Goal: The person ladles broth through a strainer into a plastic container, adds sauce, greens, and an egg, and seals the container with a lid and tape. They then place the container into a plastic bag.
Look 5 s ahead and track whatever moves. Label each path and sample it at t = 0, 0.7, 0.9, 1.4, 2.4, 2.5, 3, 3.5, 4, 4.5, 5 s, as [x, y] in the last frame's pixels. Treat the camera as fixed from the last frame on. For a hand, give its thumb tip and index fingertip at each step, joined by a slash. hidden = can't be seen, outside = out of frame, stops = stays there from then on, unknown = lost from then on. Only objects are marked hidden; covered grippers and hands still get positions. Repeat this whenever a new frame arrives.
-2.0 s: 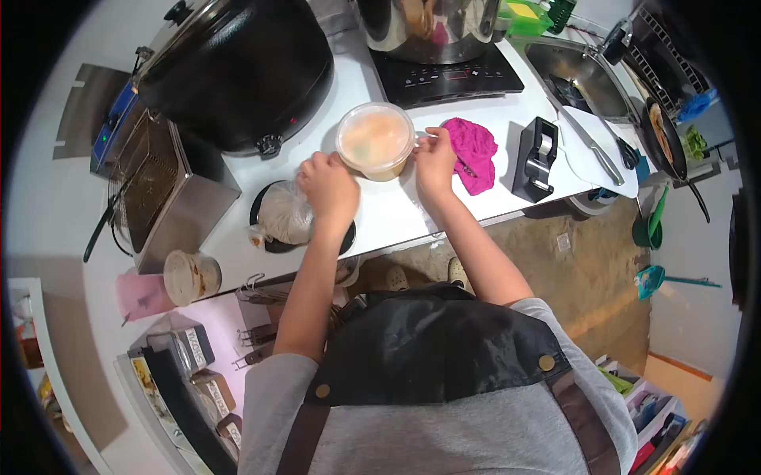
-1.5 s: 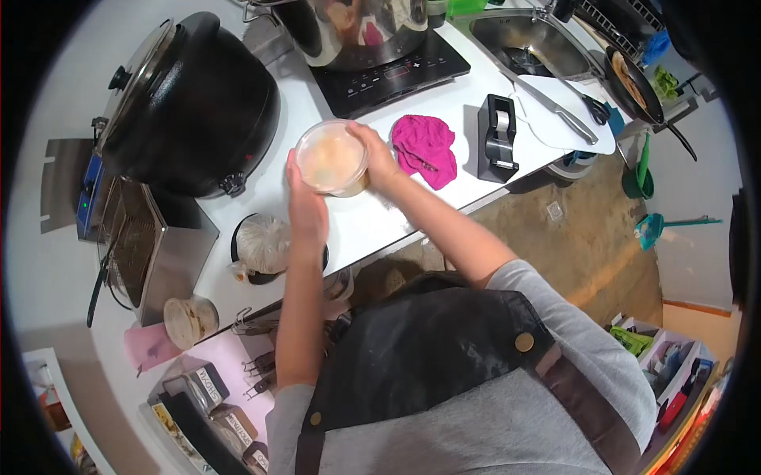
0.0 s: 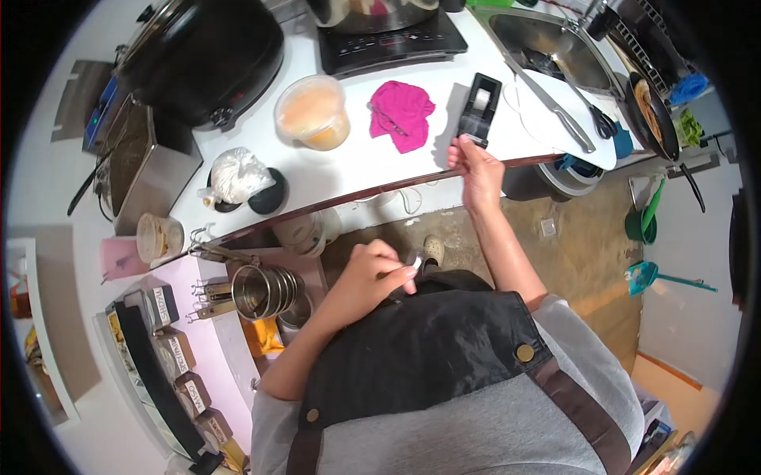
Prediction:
lidded clear plastic soup container: [313, 113] [313, 113] [313, 113] [313, 113] [313, 113] [313, 113] [313, 113] [313, 113] [315, 116] [341, 115] hidden
strip of clear tape: hidden hidden hidden [480, 149] [441, 93] [381, 52] [316, 109] hidden hidden hidden hidden
left hand: [414, 277]/[410, 288] [401, 260]/[396, 272] [402, 261]/[398, 272] [405, 261]/[398, 270] [316, 206]/[316, 219] [261, 157]/[258, 179] [286, 138]/[286, 142] [248, 126]/[254, 111] [289, 141]/[284, 130] [333, 102]/[337, 89] [610, 186]/[611, 162]
right hand: [464, 137]/[454, 142] [466, 144]/[469, 151] [466, 146]/[466, 153] [480, 152]/[474, 154] [446, 94]/[445, 95] [392, 49]/[392, 54] [342, 91]/[344, 99] [353, 64]/[352, 62] [342, 73]/[325, 94] [344, 104]/[344, 100] [543, 399]/[548, 394]

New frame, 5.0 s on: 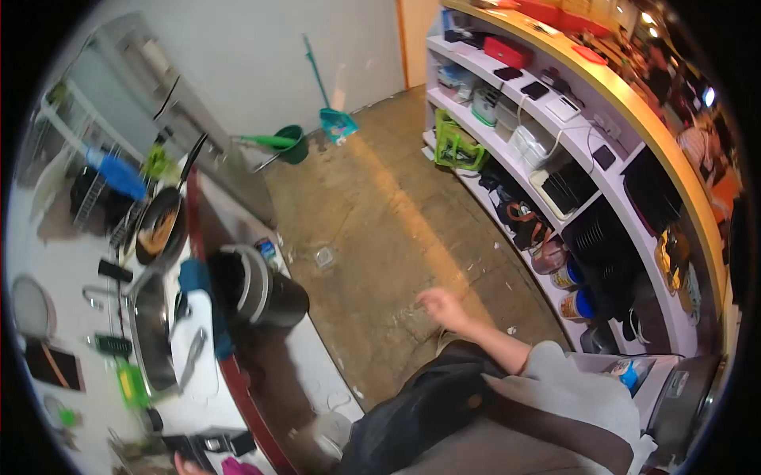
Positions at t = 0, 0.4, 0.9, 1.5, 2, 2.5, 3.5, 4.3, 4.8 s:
clear storage bin of bags and supplies: [453, 81] [453, 81] [453, 81] hidden hidden [434, 85] [437, 78] stops
left hand: [189, 437]/[179, 425] [400, 122]/[397, 114] [429, 75]/[433, 71] [441, 79]/[438, 81] [434, 66]/[439, 60] [435, 85]/[441, 83] [432, 73]/[435, 74] [424, 81]/[443, 78] [417, 78]/[433, 78]
right hand: [447, 281]/[441, 276] [514, 213]/[509, 211] [493, 209]/[492, 215] [461, 145]/[461, 151] [452, 88]/[454, 92] [433, 92]/[436, 96] [434, 79]/[444, 83] [427, 95]/[436, 89] [431, 91]/[436, 89]

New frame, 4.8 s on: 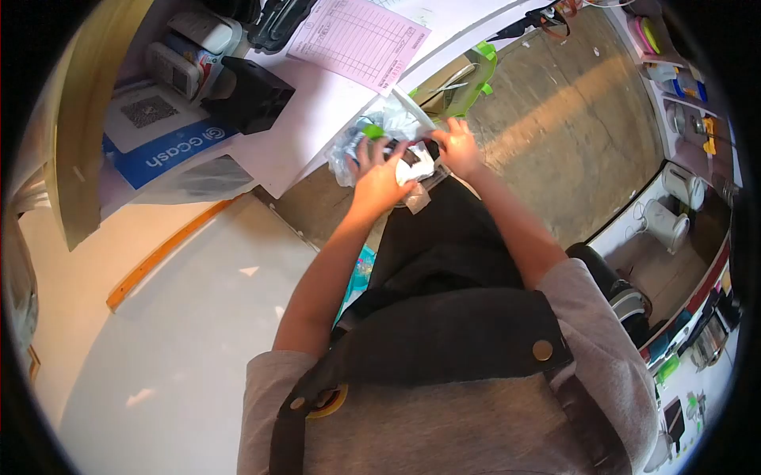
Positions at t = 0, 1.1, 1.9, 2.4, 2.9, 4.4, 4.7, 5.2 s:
left hand: [412, 184]/[407, 142] [393, 142]/[376, 111] [384, 136]/[385, 127] [387, 125]/[380, 121] [379, 130]/[376, 117] [389, 151]/[389, 119] [380, 143]/[377, 109] [416, 194]/[432, 176]
right hand: [440, 144]/[426, 130] [402, 152]/[394, 142] [399, 162]/[392, 138] [399, 159]/[396, 143] [394, 149]/[392, 133] [401, 153]/[393, 146] [399, 155]/[397, 147] [405, 124]/[402, 118]

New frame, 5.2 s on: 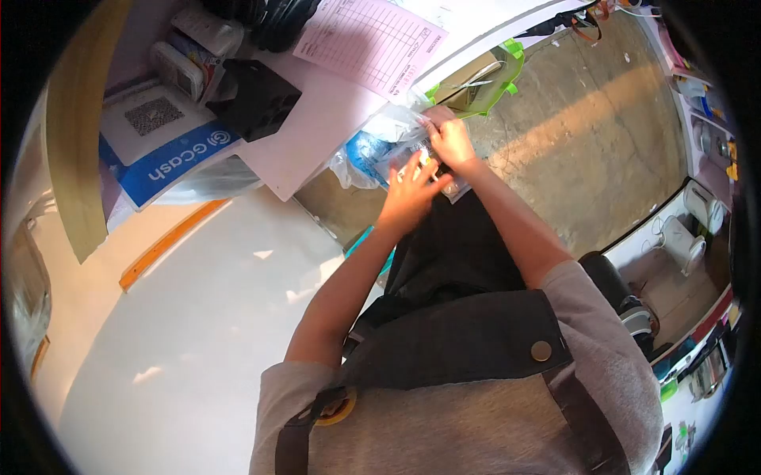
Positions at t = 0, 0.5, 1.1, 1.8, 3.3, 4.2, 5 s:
translucent plastic bag: hidden [393, 132] [412, 184] [533, 224] hidden hidden hidden
clear storage bin of bags and supplies: [398, 148] [400, 141] [417, 121] [396, 121] hidden hidden hidden
left hand: [429, 197]/[447, 180] [395, 155]/[389, 138] [384, 121]/[371, 104] [468, 137]/[503, 165] unknown
right hand: [423, 125]/[419, 119] [405, 143]/[397, 135] [458, 251]/[459, 246] [616, 231]/[613, 213] [729, 264]/[728, 266] unknown

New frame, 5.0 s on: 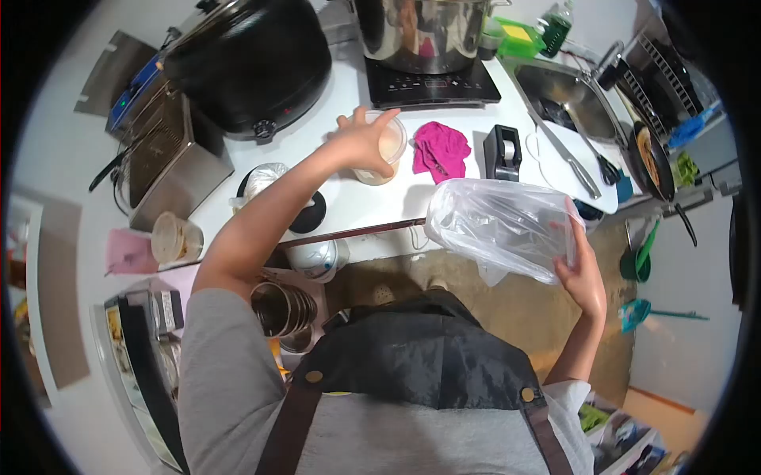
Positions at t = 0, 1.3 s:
translucent plastic bag: [502, 226] [385, 168]
left hand: [386, 177]/[395, 115] [369, 174]/[351, 121]
right hand: [561, 266]/[566, 206] [453, 152]/[416, 127]

